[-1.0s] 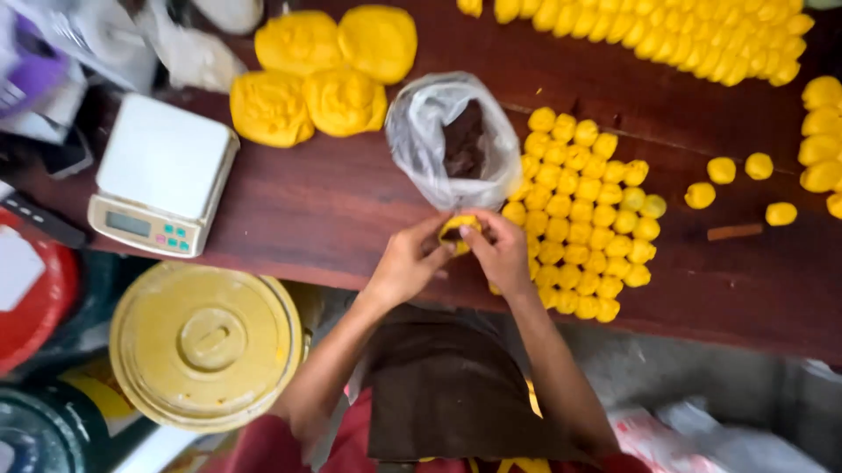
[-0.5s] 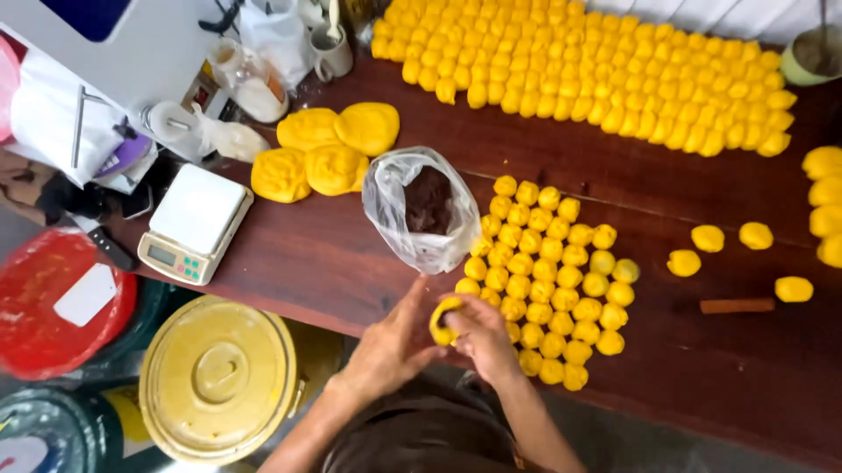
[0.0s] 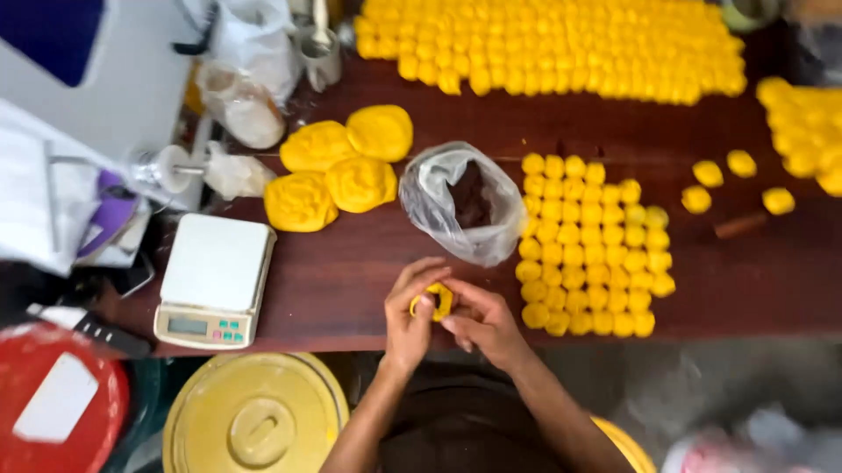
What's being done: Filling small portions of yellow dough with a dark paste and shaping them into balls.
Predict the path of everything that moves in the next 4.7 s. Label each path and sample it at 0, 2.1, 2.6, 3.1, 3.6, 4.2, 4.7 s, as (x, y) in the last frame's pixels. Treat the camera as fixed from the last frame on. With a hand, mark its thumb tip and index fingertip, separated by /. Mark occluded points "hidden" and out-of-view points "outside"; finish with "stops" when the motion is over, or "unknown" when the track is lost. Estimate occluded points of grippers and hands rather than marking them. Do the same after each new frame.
small yellow dough ball: (432, 302) hidden hidden (419, 261) (502, 320) (604, 224) (497, 274)
right hand: (456, 323)/(444, 292) (504, 254)/(517, 240) (487, 258)/(495, 257) (447, 270)/(440, 257) (506, 327)/(528, 298) (625, 226)/(637, 199) (515, 272)/(523, 239)

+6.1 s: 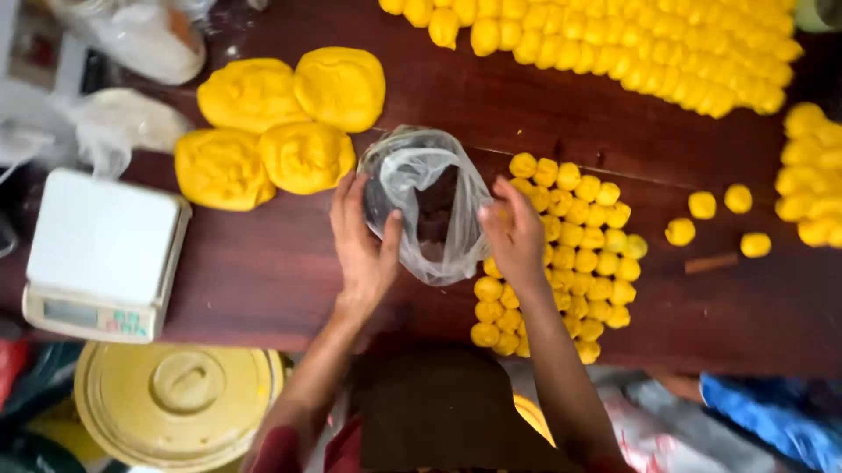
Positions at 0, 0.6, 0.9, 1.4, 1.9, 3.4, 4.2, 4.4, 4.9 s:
clear plastic bag of dark paste: (426, 204) (433, 177) (433, 153) stops
small yellow dough ball: (445, 28) (445, 28) (454, 119) (468, 270) (483, 273) (458, 268) (383, 216) (387, 230) (422, 235)
left hand: (400, 214)/(372, 178) (418, 59)/(412, 40) (426, 42)/(427, 24) (459, 287)/(456, 252) (472, 281)/(471, 269) (452, 269)/(449, 252) (384, 220)/(390, 204) (389, 229)/(390, 215) (424, 233)/(418, 214)
right hand: (484, 210)/(499, 180) (482, 182)/(482, 184) (452, 207)/(454, 197) (471, 267)/(474, 249) (478, 268)/(481, 258) (465, 284)/(471, 268) (441, 190)/(442, 174) (431, 170)/(439, 145) (437, 244)/(436, 233)

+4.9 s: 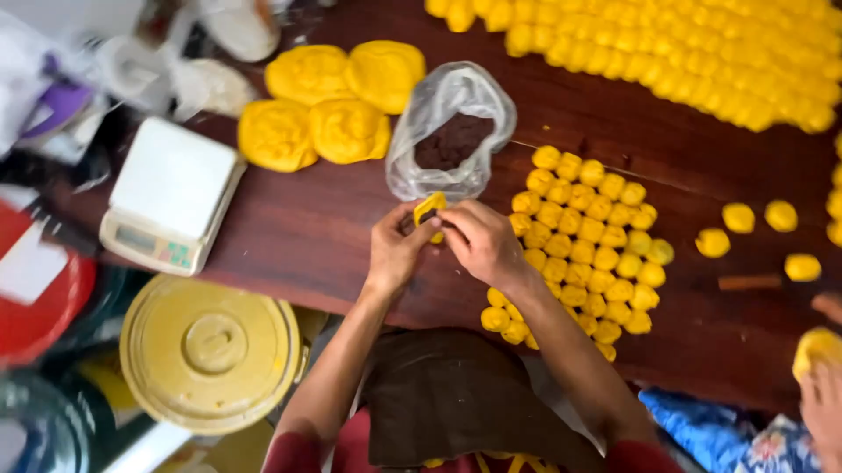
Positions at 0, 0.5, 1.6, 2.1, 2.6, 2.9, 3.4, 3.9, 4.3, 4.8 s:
small yellow dough ball: (430, 215) (439, 200) (448, 317) (399, 314) (421, 324) (412, 299) (452, 255) (448, 254) (465, 253) (542, 155)
left hand: (435, 220)/(433, 204) (427, 199)/(439, 186) (465, 326)/(468, 302) (410, 302)/(413, 309) (437, 319)/(439, 276) (432, 285)/(448, 251) (463, 258)/(460, 227) (437, 260)/(440, 246) (453, 262)/(454, 251) (398, 262)/(393, 246)
right hand: (444, 227)/(443, 213) (452, 203)/(443, 207) (470, 317)/(457, 290) (422, 317)/(417, 306) (442, 349)/(417, 315) (441, 318)/(417, 295) (463, 264)/(465, 242) (445, 260)/(452, 243) (464, 252)/(469, 248) (526, 162)/(545, 152)

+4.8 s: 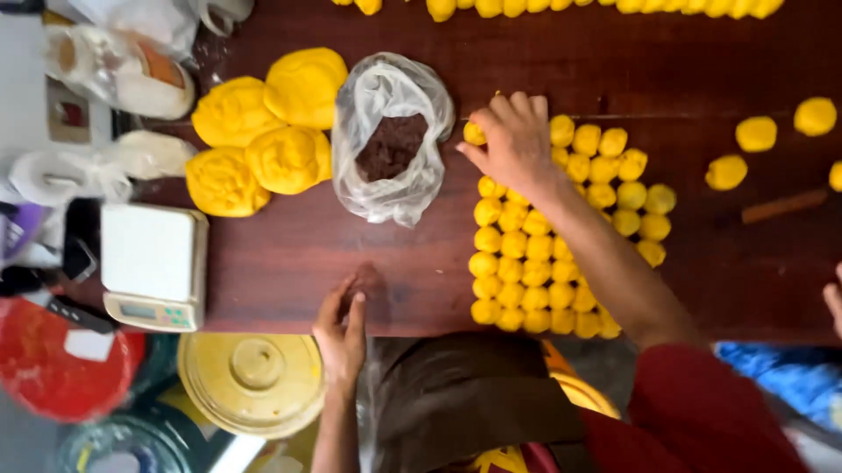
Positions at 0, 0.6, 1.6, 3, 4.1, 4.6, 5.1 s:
small yellow dough ball: (441, 8) outside (369, 135) (399, 252) (387, 297) (386, 291) (335, 316)
left hand: (359, 291)/(351, 273) (447, 16)/outside (377, 147)/(361, 133) (392, 260)/(397, 234) (408, 325)/(410, 266) (374, 276)/(384, 275) (375, 329)/(384, 273)
right hand: (464, 142)/(481, 125) (498, 167)/(508, 134) (463, 236)/(461, 221) (402, 260)/(398, 245) (408, 326)/(396, 289) (427, 327)/(420, 301) (367, 365)/(363, 333)

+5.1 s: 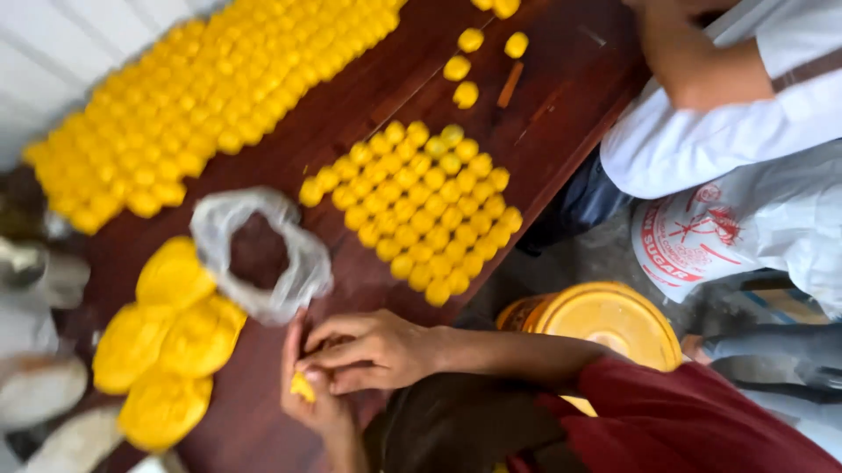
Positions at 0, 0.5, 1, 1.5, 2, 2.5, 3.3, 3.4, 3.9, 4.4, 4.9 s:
small yellow dough ball: (303, 386) (262, 422) (356, 333) (332, 216) (343, 210) (322, 216) (329, 211) (308, 202) stops
small yellow dough ball: hidden hidden hidden hidden hidden hidden hidden hidden (193, 163) (307, 218) (322, 301)
left hand: (316, 353)/(306, 317) (220, 432)/(270, 369) (351, 323)/(357, 303) (336, 211)/(325, 200) (344, 206)/(339, 196) (331, 214)/(317, 200) (343, 211)/(318, 190) (312, 188)/(287, 167) (213, 171)/(184, 151) (305, 234)/(290, 215) (318, 314)/(325, 303)
right hand: (334, 386)/(309, 363) (278, 439)/(254, 418) (376, 320)/(365, 312) (461, 199)/(453, 188) (472, 200)/(466, 191) (444, 194)/(439, 187) (449, 215)/(441, 210) (460, 204)/(454, 200) (464, 177)/(458, 171) (385, 211)/(369, 197) (326, 297)/(327, 283)

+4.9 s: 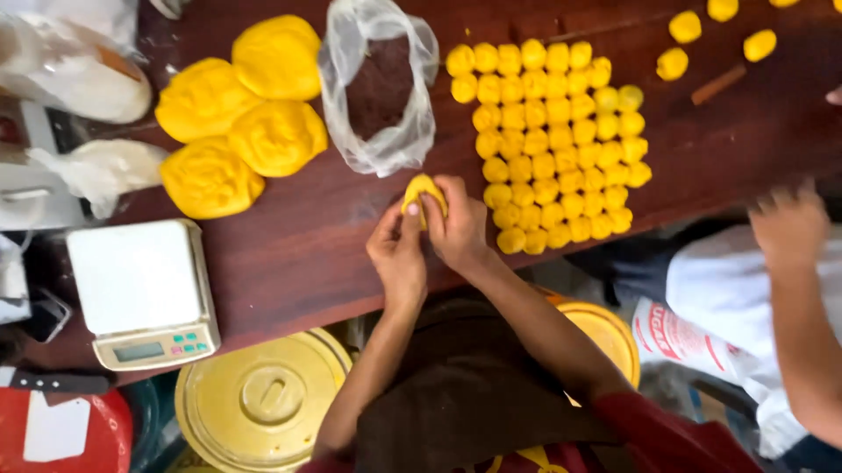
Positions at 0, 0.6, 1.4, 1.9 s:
small yellow dough ball: (424, 198) (368, 110) (365, 139) (352, 148)
left hand: (417, 208)/(425, 202) (395, 151)/(370, 110) (366, 136)/(367, 129) (349, 149)/(352, 139)
right hand: (429, 197)/(438, 185) (544, 210)/(541, 197) (431, 194)/(443, 155) (407, 133)/(397, 111)

